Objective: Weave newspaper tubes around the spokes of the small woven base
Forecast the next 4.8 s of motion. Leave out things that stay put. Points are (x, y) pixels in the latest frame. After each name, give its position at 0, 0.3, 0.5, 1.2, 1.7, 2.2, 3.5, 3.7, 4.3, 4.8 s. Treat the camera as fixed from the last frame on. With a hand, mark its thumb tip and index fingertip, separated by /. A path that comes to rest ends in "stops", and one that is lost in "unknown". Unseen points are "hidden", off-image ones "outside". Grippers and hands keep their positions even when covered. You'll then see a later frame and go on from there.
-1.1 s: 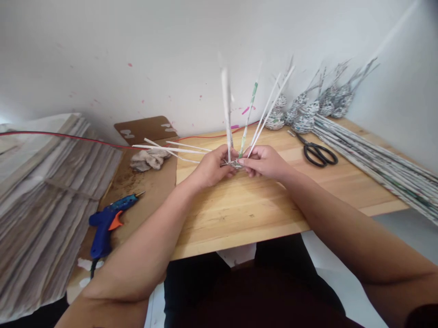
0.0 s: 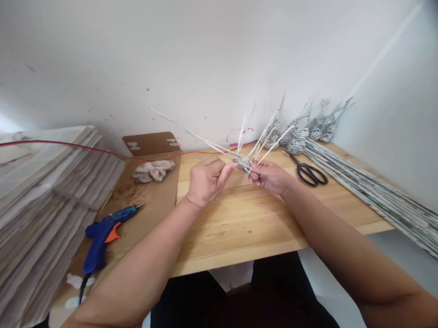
small woven newspaper base with tube spokes: (245, 167) (244, 167) (241, 169) (236, 170) (237, 176) (239, 177) (237, 177) (237, 178) (238, 181) (238, 177)
left hand: (234, 165)/(230, 175) (235, 164)/(232, 156) (236, 162)/(234, 161) (238, 166)/(231, 165) (242, 170)/(232, 170) (241, 178)/(237, 168) (238, 171)/(232, 170) (237, 171)/(234, 172) (235, 175)/(238, 169) (231, 170)/(236, 162)
right hand: (249, 165)/(253, 172) (252, 167)/(254, 174) (250, 169)/(253, 176) (243, 169)/(240, 165) (237, 177)/(245, 178) (236, 180)/(240, 179) (237, 176)/(243, 176) (236, 177)/(241, 179) (239, 176)/(248, 179) (242, 172)/(251, 175)

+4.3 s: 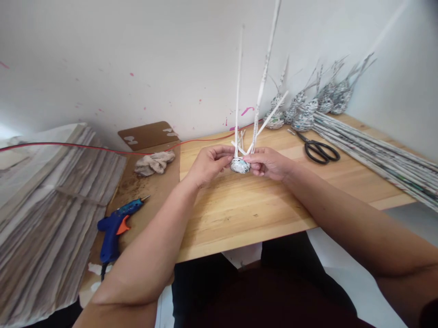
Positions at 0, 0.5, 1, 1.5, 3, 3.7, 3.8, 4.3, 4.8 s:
left hand: (236, 159)/(239, 153) (232, 155)/(236, 146) (233, 165)/(237, 163) (239, 166)/(236, 167) (240, 168)/(239, 157) (238, 163)/(239, 161) (239, 162)/(240, 162) (239, 167)/(238, 169) (239, 167)/(237, 168)

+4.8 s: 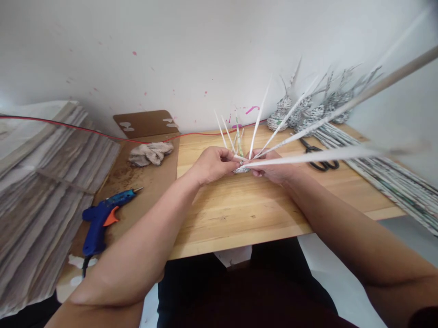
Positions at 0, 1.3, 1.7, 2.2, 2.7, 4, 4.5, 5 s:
small woven newspaper base with tube spokes: (242, 167) (244, 161) (245, 161) (246, 163) (244, 161) (241, 157) stops
left hand: (241, 166)/(239, 166) (239, 161)/(242, 152) (246, 159)/(244, 157) (244, 159)/(240, 159) (244, 158)/(238, 158) (245, 155)/(232, 155) (243, 155)/(233, 152) (240, 156)/(234, 150)
right hand: (243, 167)/(251, 165) (244, 158)/(250, 161) (245, 160)/(250, 161) (245, 160)/(253, 162) (244, 160)/(249, 159) (243, 157)/(245, 154) (245, 152)/(249, 155) (247, 151)/(249, 156)

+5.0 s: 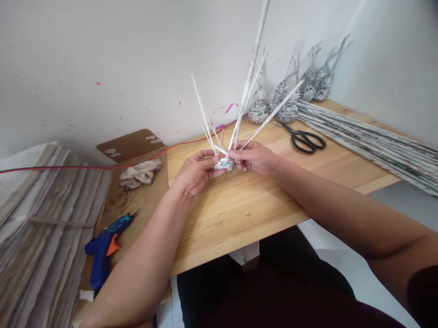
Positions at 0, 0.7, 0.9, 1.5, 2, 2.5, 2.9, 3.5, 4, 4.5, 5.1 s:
left hand: (223, 158)/(217, 154) (226, 159)/(218, 155) (230, 164)/(226, 157) (224, 157)/(219, 155) (220, 154)/(215, 154) (221, 156)/(217, 155) (222, 156)/(216, 155) (227, 160)/(227, 155) (229, 162)/(226, 153) (228, 164)/(228, 156) (227, 158)/(220, 152)
right hand: (228, 153)/(232, 156) (226, 155)/(229, 159) (224, 157)/(233, 161) (230, 156)/(227, 155) (227, 156)/(228, 157) (224, 160)/(233, 162) (226, 162)/(230, 160) (225, 161)/(229, 162) (226, 160)/(230, 160) (223, 162)/(230, 163) (228, 154)/(235, 156)

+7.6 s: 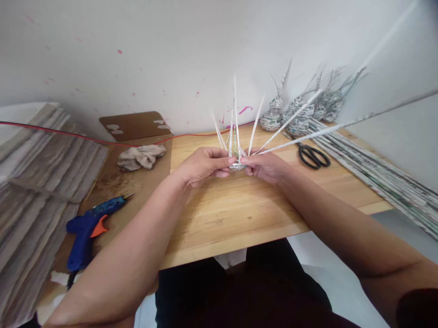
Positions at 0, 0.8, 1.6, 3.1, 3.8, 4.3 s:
small woven newspaper base with tube spokes: (237, 164) (236, 163) (234, 164) (237, 165) (243, 170) (242, 171)

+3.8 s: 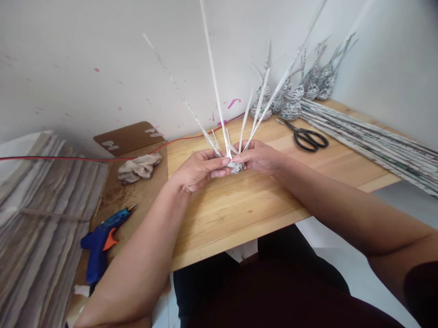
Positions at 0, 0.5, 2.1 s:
small woven newspaper base with tube spokes: (235, 166) (235, 166) (225, 144)
left hand: (233, 161)/(230, 158) (234, 164)/(230, 159) (223, 146)/(215, 142)
right hand: (232, 161)/(230, 160) (231, 162)/(231, 161) (235, 148)/(236, 150)

